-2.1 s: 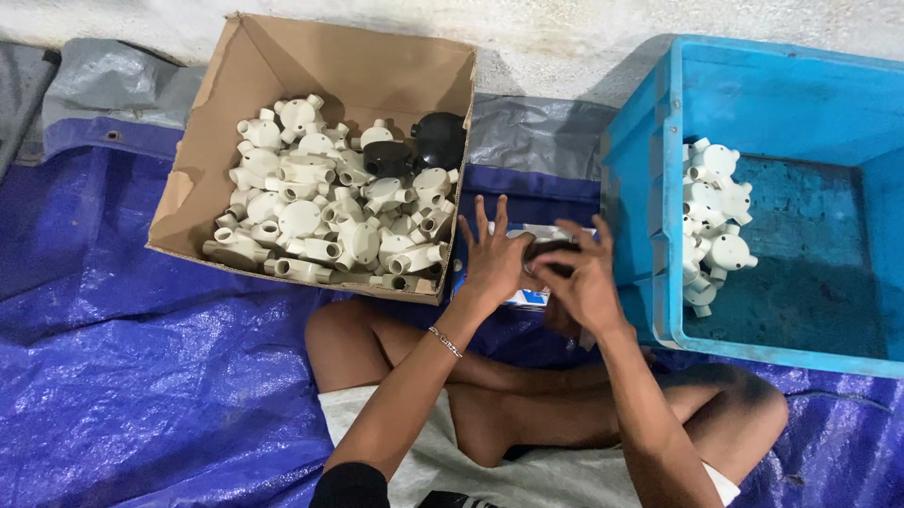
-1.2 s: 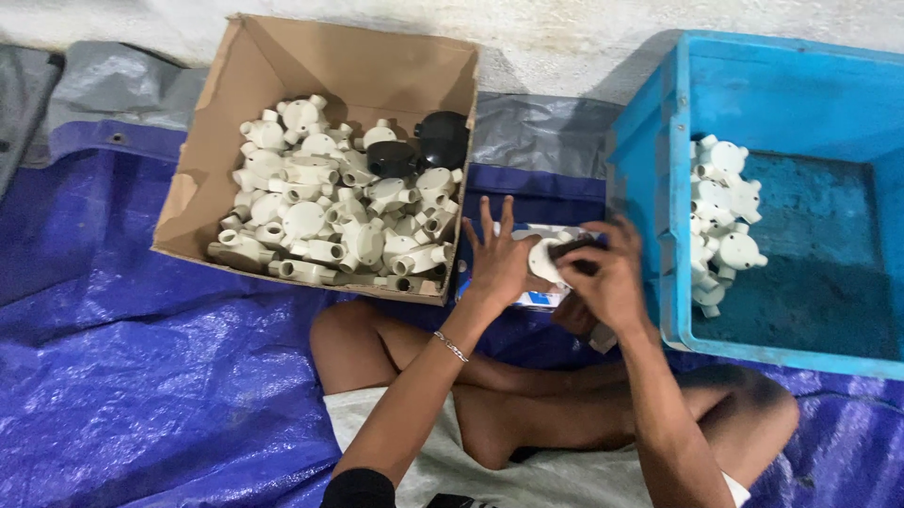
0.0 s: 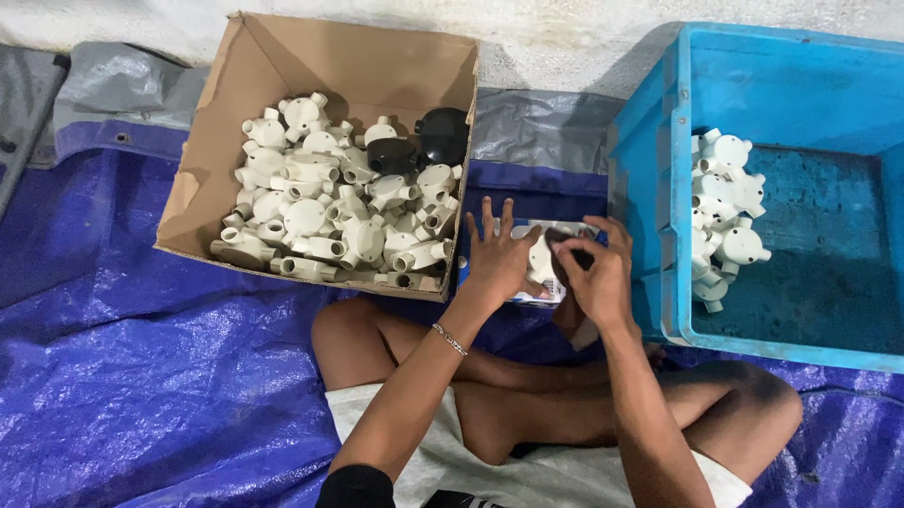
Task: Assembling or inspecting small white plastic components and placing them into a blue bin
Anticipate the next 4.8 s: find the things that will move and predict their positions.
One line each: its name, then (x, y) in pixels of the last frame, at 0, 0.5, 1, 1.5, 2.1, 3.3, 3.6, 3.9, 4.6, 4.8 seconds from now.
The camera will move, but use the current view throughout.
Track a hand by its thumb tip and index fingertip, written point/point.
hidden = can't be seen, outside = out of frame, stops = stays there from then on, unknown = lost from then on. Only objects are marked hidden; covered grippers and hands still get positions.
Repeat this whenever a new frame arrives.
dark brown cloth: (571, 275) (562, 270) (568, 271) (565, 278) (563, 277) (556, 267) (556, 265) (558, 266) (557, 269) (561, 274)
left hand: (540, 296)/(538, 231) (542, 296)/(537, 233) (548, 298)/(539, 233) (548, 300)/(539, 234) (548, 297)/(539, 234) (534, 284)/(540, 232) (534, 278)/(540, 233) (546, 298)/(541, 235) stops
right hand: (559, 249)/(562, 247) (542, 257)/(544, 255) (552, 254)/(553, 245) (565, 240)/(566, 237) (561, 239)/(560, 235) (541, 281)/(537, 272) (541, 262)/(539, 255) (541, 259)/(538, 257) (536, 264)/(534, 259) (546, 252)/(539, 249)

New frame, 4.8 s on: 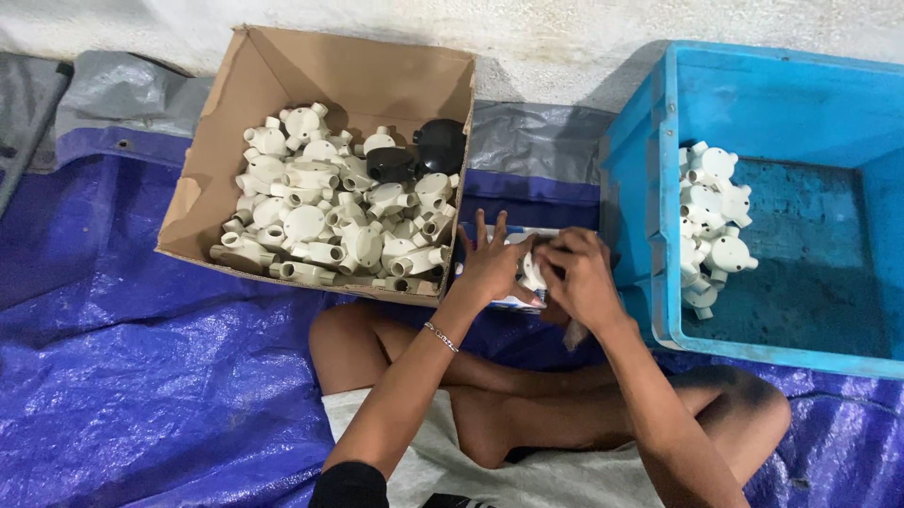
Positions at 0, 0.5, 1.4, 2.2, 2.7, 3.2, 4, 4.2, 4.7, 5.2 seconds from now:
white plastic junction box: (533, 267) (537, 265) (548, 266) (534, 263) (538, 260) (531, 264) (535, 261) (534, 262) (543, 259) (554, 249)
dark brown cloth: (555, 279) (558, 272) (566, 293) (563, 278) (576, 275) (547, 277) (552, 285) (550, 284) (562, 292) (564, 291)
left hand: (537, 307)/(535, 238) (540, 307)/(538, 239) (535, 287)/(512, 253) (521, 291)/(503, 266) (539, 291)/(522, 239) (531, 290)/(518, 246) (533, 290)/(516, 246) (536, 292)/(516, 245) (534, 291)/(528, 229) (534, 271)/(536, 245)
right hand: (540, 258)/(533, 255) (547, 274)/(545, 268) (582, 251)/(581, 241) (568, 251)/(567, 240) (616, 235)/(606, 224) (534, 270)/(532, 260) (541, 280)/(537, 277) (543, 269)/(538, 271) (570, 262)/(571, 252) (585, 262)/(585, 252)

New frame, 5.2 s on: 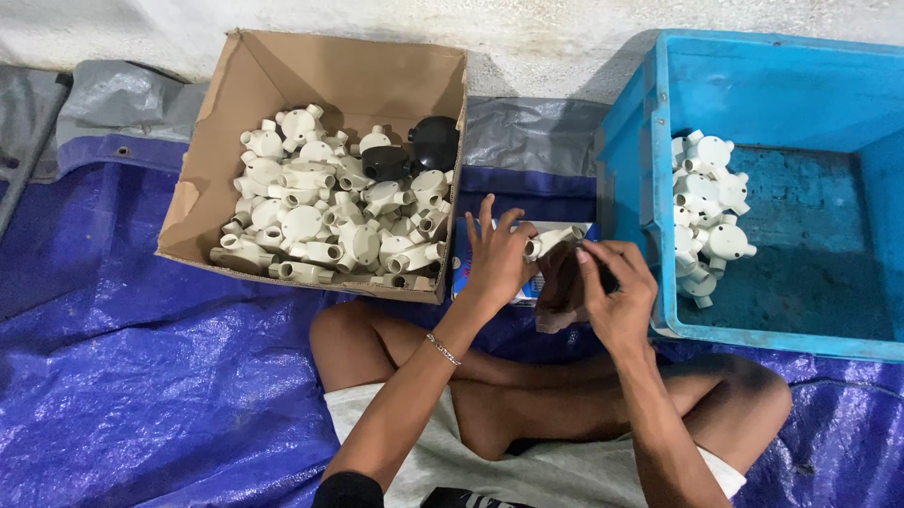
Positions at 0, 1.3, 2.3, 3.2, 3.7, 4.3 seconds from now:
dark brown cloth: (561, 282) (552, 278) stops
right hand: (580, 252)/(581, 242) (559, 223)/(560, 219) (559, 251)/(554, 245) (541, 245)/(540, 235) (555, 247)/(555, 238) (556, 234)/(559, 220)

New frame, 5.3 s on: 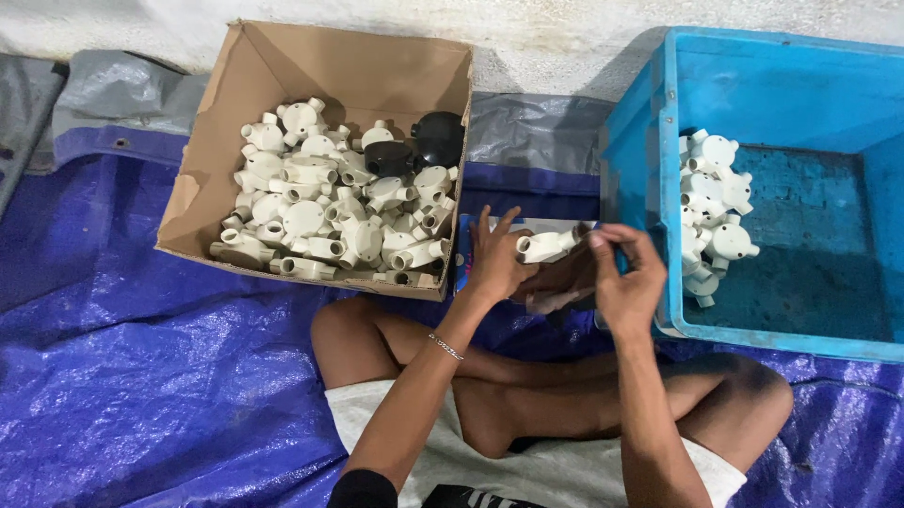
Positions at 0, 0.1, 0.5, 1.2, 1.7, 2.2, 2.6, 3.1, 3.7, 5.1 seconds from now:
dark brown cloth: (562, 277) (566, 277) (551, 277) (547, 282) (547, 280) (549, 282) (543, 280) (556, 281) (552, 285) (542, 291)
right hand: (596, 238)/(603, 229) (604, 237)/(613, 229) (557, 234)/(563, 228) (554, 250)/(557, 243) (552, 231)/(557, 221) (560, 251)/(563, 245) (551, 241)/(552, 240) (584, 263)/(592, 255) (572, 253)/(583, 242) (556, 259)/(558, 247)

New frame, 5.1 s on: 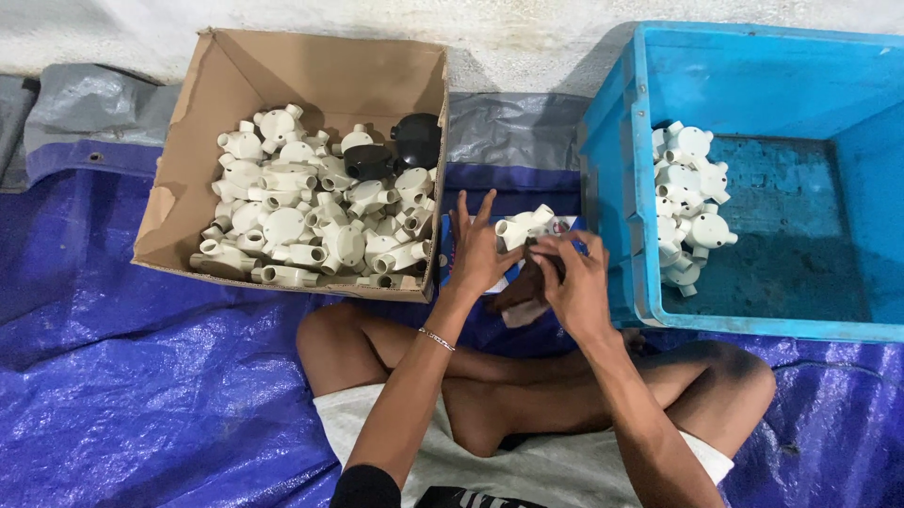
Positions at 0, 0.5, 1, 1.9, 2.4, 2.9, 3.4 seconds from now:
dark brown cloth: (525, 288) (540, 279) (543, 275) (525, 274) (537, 278) (531, 276) (544, 281)
left hand: (524, 251)/(508, 232) (535, 263)/(524, 243) (525, 263)/(518, 237) (525, 264)/(515, 236) (529, 261)/(515, 238) (526, 263)/(517, 236) (533, 258)/(531, 246)
right hand: (538, 256)/(538, 243) (562, 233)/(565, 222) (577, 240)/(578, 233) (532, 237)/(532, 230) (547, 249)/(548, 241) (550, 239)/(546, 233) (573, 243)/(577, 238)

